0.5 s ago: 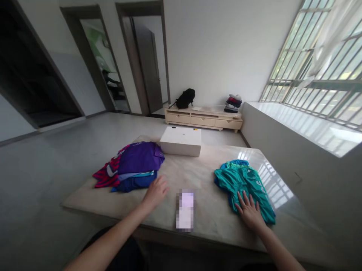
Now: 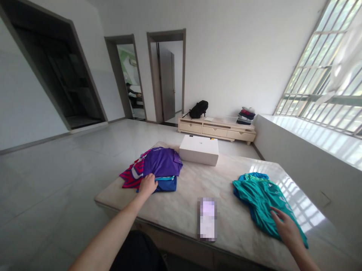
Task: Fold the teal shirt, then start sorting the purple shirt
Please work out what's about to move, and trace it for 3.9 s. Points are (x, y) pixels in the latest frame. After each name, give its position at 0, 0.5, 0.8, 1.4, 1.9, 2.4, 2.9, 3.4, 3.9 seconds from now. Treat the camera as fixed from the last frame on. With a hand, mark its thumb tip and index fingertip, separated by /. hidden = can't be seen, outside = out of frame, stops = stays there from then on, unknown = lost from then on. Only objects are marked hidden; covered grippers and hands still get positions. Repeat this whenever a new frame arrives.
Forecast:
purple shirt with pink stripes: (158, 164) (159, 176) (167, 204) (172, 231) outside outside outside outside outside
left hand: (158, 181)/(156, 178) (159, 193)/(157, 192) (153, 197)/(151, 191) (151, 245)/(161, 250) outside outside outside outside outside
right hand: (271, 212)/(269, 209) (269, 210)/(265, 209) (274, 215)/(270, 213) (223, 258)/(217, 242) outside outside outside outside unknown

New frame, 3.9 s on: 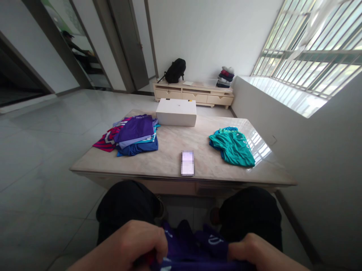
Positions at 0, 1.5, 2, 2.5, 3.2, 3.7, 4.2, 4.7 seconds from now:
purple shirt with pink stripes: (195, 252) (199, 210) (196, 230) (215, 248) (202, 215) (201, 219) (197, 225) (205, 229)
left hand: (148, 262)/(158, 268) (162, 198)/(160, 199) (148, 221)/(147, 231) (153, 225)/(154, 231) (147, 203)/(159, 193) (156, 212)/(169, 199) (151, 210)/(163, 201) (192, 261)/(204, 265)
right hand: outside (240, 204)/(246, 211) (242, 223)/(238, 231) (283, 256)/(273, 256) (251, 213)/(247, 202) (240, 214)/(239, 208) (249, 219)/(242, 221) (218, 254)/(206, 255)

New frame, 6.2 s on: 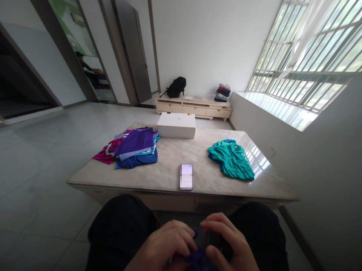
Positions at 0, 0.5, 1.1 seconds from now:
purple shirt with pink stripes: (197, 257) (196, 245) (198, 241)
left hand: (188, 251)/(189, 260) (182, 240)/(188, 245) (183, 236)/(185, 237)
right hand: (205, 262)/(198, 230) (207, 242)/(208, 243) (217, 236)/(213, 234)

